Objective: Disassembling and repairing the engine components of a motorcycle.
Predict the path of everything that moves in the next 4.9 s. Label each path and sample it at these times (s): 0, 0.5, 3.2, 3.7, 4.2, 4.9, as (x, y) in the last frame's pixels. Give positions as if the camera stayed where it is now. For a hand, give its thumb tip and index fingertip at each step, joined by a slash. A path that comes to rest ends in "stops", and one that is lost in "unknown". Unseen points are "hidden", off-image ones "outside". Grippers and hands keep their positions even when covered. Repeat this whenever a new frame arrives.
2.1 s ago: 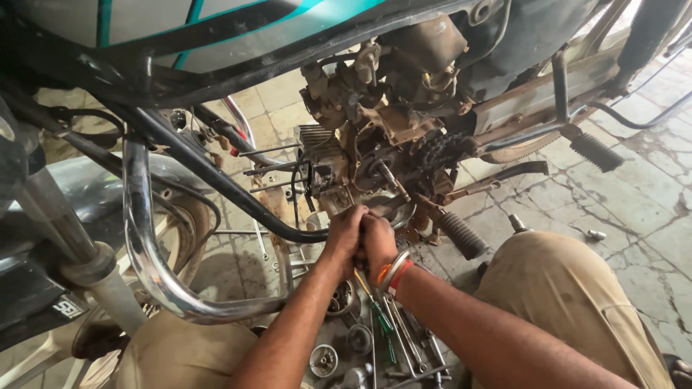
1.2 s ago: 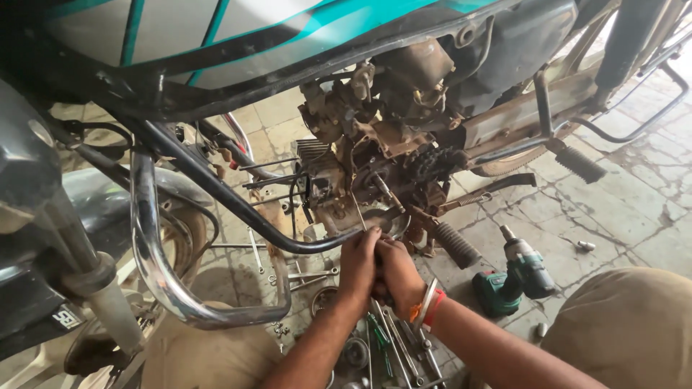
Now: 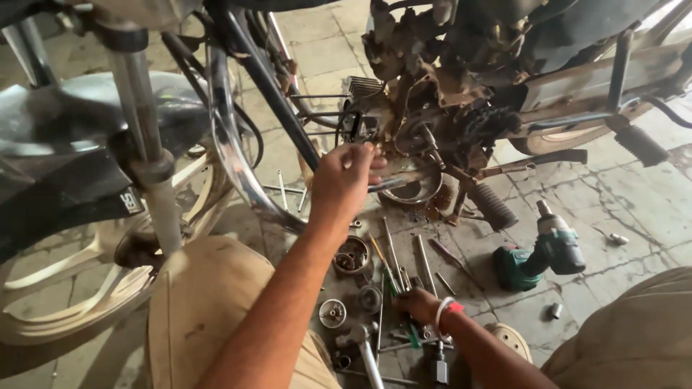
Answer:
green-handled screwdriver: (409, 319) (392, 299) (394, 322) stops
left hand: (369, 147)/(376, 155) (365, 178)/(371, 189) unknown
right hand: (394, 302)/(397, 306) (389, 262)/(383, 276) (567, 212)/(576, 205) (467, 208)/(467, 215) (467, 204)/(471, 214) (473, 209)/(486, 213)

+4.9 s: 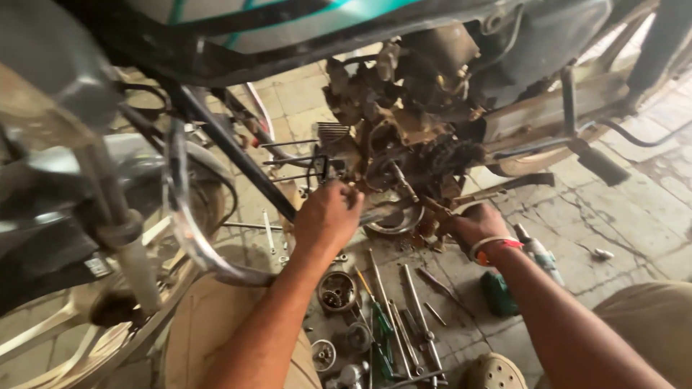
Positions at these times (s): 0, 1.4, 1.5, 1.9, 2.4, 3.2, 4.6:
left hand: (363, 198)/(347, 199) (351, 183)/(315, 176) (351, 183)/(317, 177) (353, 184)/(331, 176) (340, 190)/(315, 180) (325, 192)/(311, 175) (395, 207)/(359, 165)
right hand: (442, 229)/(456, 232) (440, 226)/(446, 223) (440, 227)/(447, 224) (440, 228)/(449, 225) (442, 229)/(453, 222) (440, 229)/(450, 228) (439, 231)/(449, 228)

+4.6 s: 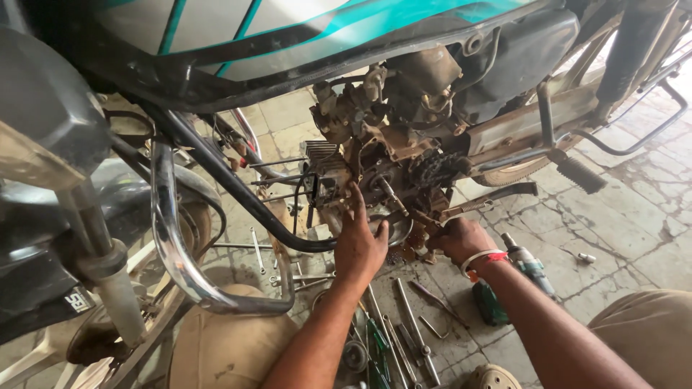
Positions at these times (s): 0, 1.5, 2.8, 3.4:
left hand: (386, 221)/(349, 182) (367, 196)/(357, 199) (371, 254)/(372, 242) (371, 284)/(358, 275)
right hand: (431, 243)/(440, 239) (431, 240)/(442, 238) (427, 242)/(445, 236) (370, 201)/(374, 192)

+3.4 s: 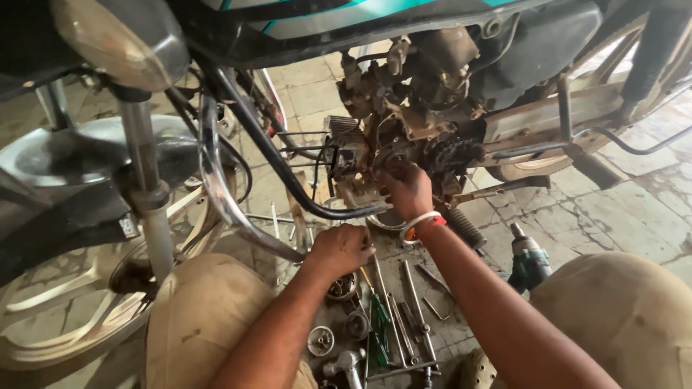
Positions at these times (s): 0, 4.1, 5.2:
left hand: (373, 251)/(363, 243) (300, 316)/(265, 322) (353, 203)/(337, 204)
right hand: (380, 174)/(385, 167) (401, 175)/(397, 178) (398, 203)/(399, 204)

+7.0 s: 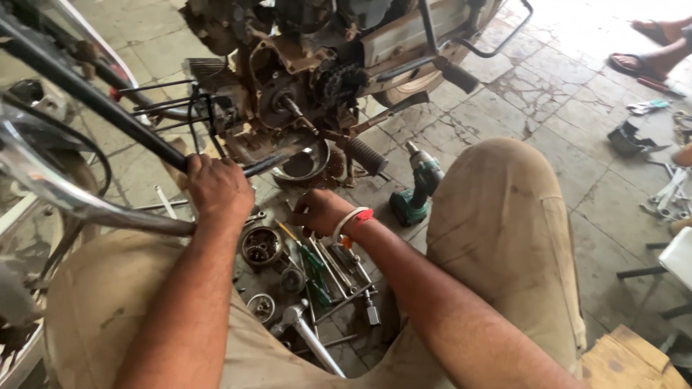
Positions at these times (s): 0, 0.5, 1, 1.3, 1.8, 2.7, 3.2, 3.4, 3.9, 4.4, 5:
left hand: (244, 175)/(224, 172) (242, 184)/(230, 174) (248, 183)/(229, 181) (250, 181)/(225, 177) (248, 178)/(230, 178) (237, 104)/(208, 91) (235, 97)/(200, 78) (235, 97)/(204, 80) (236, 99)/(206, 80) (243, 124)/(193, 92) (240, 135)/(190, 118)
right hand: (291, 219)/(299, 222) (300, 200)/(301, 197) (297, 124)/(299, 119) (266, 103)/(269, 95) (256, 96)/(261, 87) (262, 94)/(264, 89) (266, 98)/(267, 92) (267, 98)/(265, 90) (268, 110)/(266, 93) (275, 124)/(281, 118) (142, 221)/(117, 186)

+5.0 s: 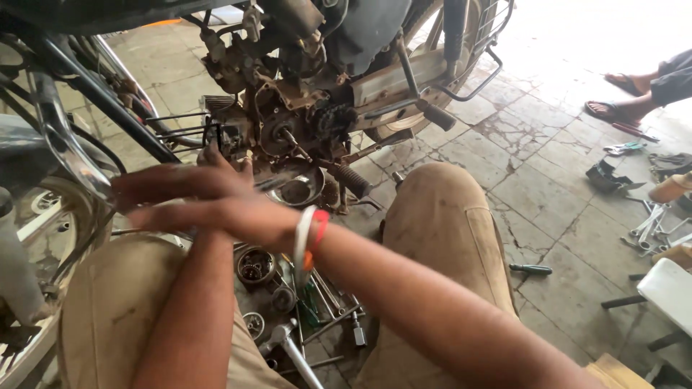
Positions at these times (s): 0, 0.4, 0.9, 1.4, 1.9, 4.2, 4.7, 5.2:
long screwdriver with dark green handle: (521, 268) (521, 268) (521, 268) (521, 268) (521, 268) (521, 268) (521, 268) (523, 240)
left hand: (249, 159)/(208, 142) (242, 159)/(208, 142) (241, 150)/(214, 137) (249, 148)/(226, 140) (239, 140)/(237, 147) unknown
right hand: (168, 213)/(151, 188) (49, 227)/(61, 208) (177, 222)/(185, 219) (186, 188)/(199, 199) (268, 181)/(266, 203) (385, 143)/(380, 133) (477, 290)/(476, 270) (502, 260)/(493, 253)

